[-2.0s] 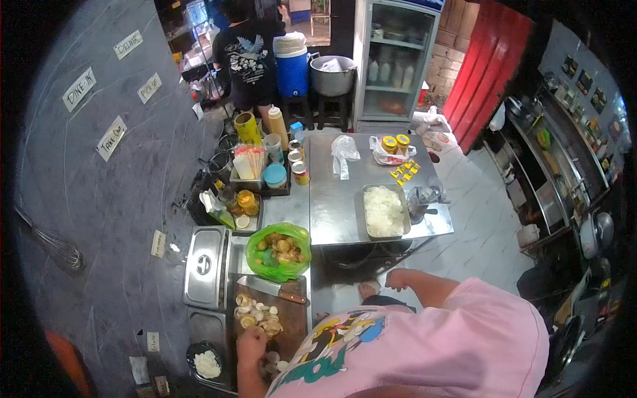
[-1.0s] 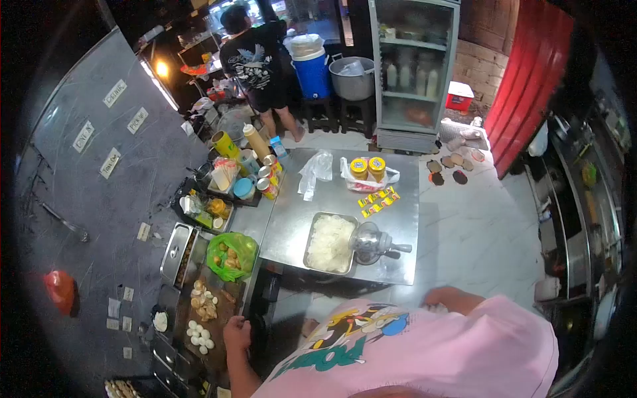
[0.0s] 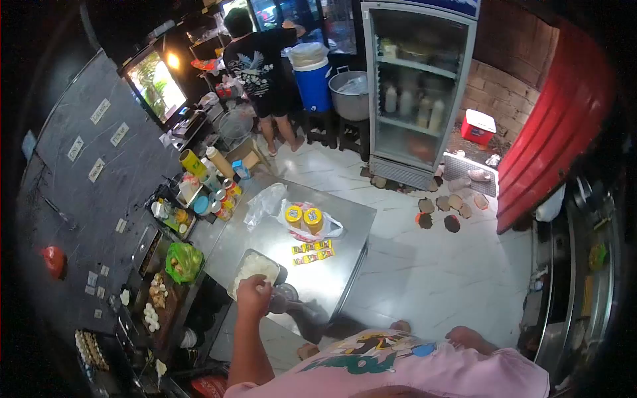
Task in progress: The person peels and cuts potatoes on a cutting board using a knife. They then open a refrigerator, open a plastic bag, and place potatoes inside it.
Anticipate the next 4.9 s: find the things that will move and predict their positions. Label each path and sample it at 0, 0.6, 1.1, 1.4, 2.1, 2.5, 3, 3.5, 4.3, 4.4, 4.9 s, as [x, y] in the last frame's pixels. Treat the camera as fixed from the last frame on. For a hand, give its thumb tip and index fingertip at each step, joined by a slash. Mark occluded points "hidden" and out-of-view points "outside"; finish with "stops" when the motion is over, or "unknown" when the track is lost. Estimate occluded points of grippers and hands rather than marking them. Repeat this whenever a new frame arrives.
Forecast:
glass refrigerator door: [414, 90] [414, 90] [414, 90] [416, 68] [413, 68] [417, 70] [445, 97] [485, 111] [489, 76] stops
left hand: [266, 283]/[261, 277] [249, 284]/[244, 282] [290, 230]/[288, 228] [327, 218]/[317, 218] [349, 225]/[340, 233] [327, 257]/[323, 257] [307, 298]/[300, 297] [288, 271]/[284, 271] [293, 195]/[287, 197] [294, 188]/[287, 190] [308, 171]/[298, 176]
right hand: [443, 337]/[441, 335] [425, 242]/[426, 245] [402, 131]/[405, 133] [362, 72]/[363, 72] [358, 76]/[357, 72] [361, 104]/[361, 100] [401, 168]/[399, 166] [431, 193]/[431, 192] [438, 20]/[437, 19] [448, 18]/[450, 19] [459, 20]/[460, 24]

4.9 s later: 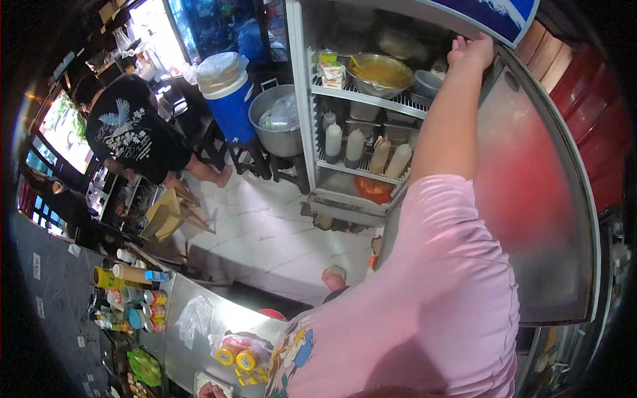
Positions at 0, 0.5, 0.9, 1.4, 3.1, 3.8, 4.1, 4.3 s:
left hand: [217, 386]/[210, 385] [218, 383]/[211, 382] [216, 387]/[208, 385] [212, 391]/[206, 389] [240, 293]/[237, 278] [218, 380]/[214, 376] outside/[217, 394] outside
right hand: [481, 32]/[474, 35] [474, 17]/[465, 19] [449, 4]/[429, 4] [496, 41]/[476, 29] [473, 13]/[467, 10] outside [373, 4]/[366, 3] [297, 249]/[298, 245]

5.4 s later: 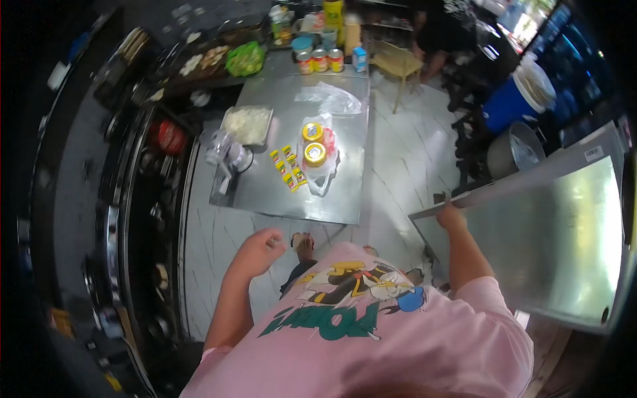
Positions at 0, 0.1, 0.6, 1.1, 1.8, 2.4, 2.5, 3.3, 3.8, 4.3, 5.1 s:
glass refrigerator door: [538, 239] [544, 231] [553, 231] [560, 235] [533, 232] stops
left hand: [281, 244]/[278, 233] [283, 268]/[277, 260] [280, 312]/[278, 313] [257, 274]/[257, 273] [214, 292]/[216, 291] [145, 236]/[147, 234] [145, 221]/[147, 217] [141, 174]/[142, 175] [155, 110]/[157, 109] [169, 104]/[170, 106] [178, 86]/[178, 89]
right hand: [443, 211]/[447, 198] [454, 202]/[458, 193] [512, 188]/[516, 186] [525, 190]/[531, 190] [433, 26]/[442, 28] [210, 74]/[220, 81] [219, 70]/[229, 69] [187, 54]/[200, 48] [197, 45]/[209, 46] outside outside

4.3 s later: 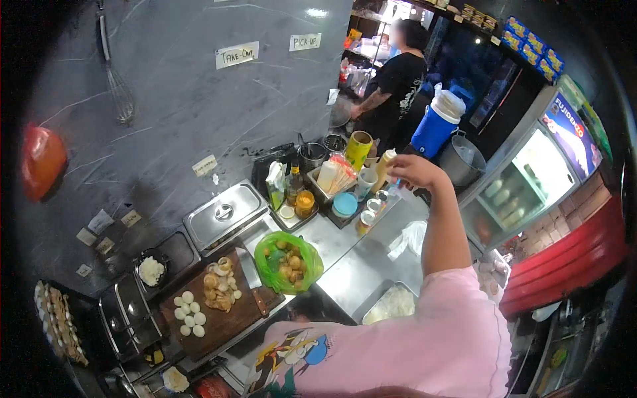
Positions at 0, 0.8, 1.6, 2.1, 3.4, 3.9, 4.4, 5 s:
translucent white plastic bag: hidden [398, 106] [280, 219] [192, 246] [165, 267] [173, 321] [187, 285] [236, 311]
left hand: [245, 385]/[244, 384] [224, 358]/[225, 360] [210, 245]/[204, 218] [158, 296]/[157, 292] [155, 284]/[160, 280] [165, 282]/[167, 284] [131, 270]/[138, 264] [199, 306]/[192, 283]
right hand: [388, 172]/[387, 169] [383, 118]/[394, 129] [288, 216]/[299, 218] [214, 204]/[223, 211] [168, 246]/[175, 231] [170, 297]/[184, 299] [251, 273]/[260, 270] [266, 284]/[262, 275]

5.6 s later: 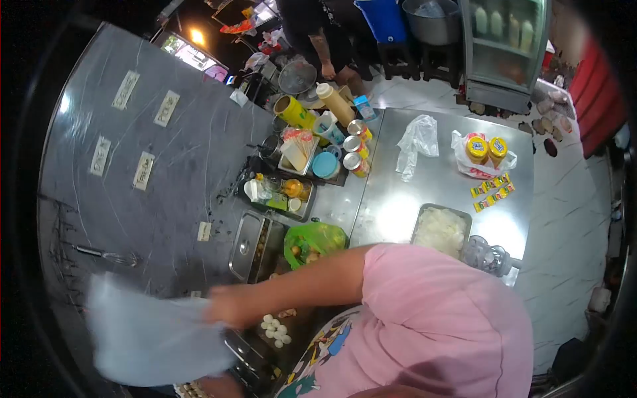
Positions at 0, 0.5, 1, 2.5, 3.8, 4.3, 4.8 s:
translucent white plastic bag: [154, 336] [292, 349] [293, 331] [239, 313] [136, 266] [139, 289] [167, 312]
left hand: [224, 341]/[211, 330] [295, 358]/[279, 341] [289, 331]/[278, 316] [166, 322]/[161, 319] [85, 274]/[81, 270] [113, 291]/[113, 289] [94, 320]/[93, 314]
right hand: [230, 324]/[218, 324] [291, 336]/[283, 335] [294, 335]/[284, 333] [159, 314]/[158, 307] [90, 278]/[86, 271] [126, 306]/[125, 296] [212, 329]/[210, 320]

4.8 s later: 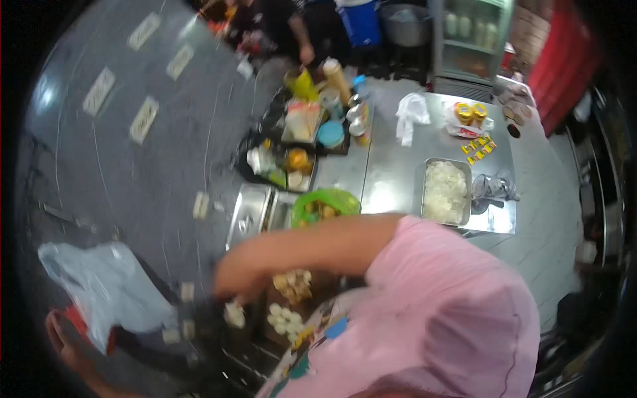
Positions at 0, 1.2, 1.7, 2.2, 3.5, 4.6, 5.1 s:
bunch of brown peels: [294, 285] [294, 285] [290, 289] [290, 289] [158, 265] hidden hidden
left hand: [60, 316]/[58, 308] [270, 306]/[257, 300] [298, 298]/[284, 292] [292, 299]/[287, 292] [117, 329]/[103, 322] unknown
right hand: [240, 302]/[232, 293] [286, 278]/[275, 261] [292, 297]/[267, 285] [294, 294]/[272, 289] [148, 277]/[136, 263] unknown

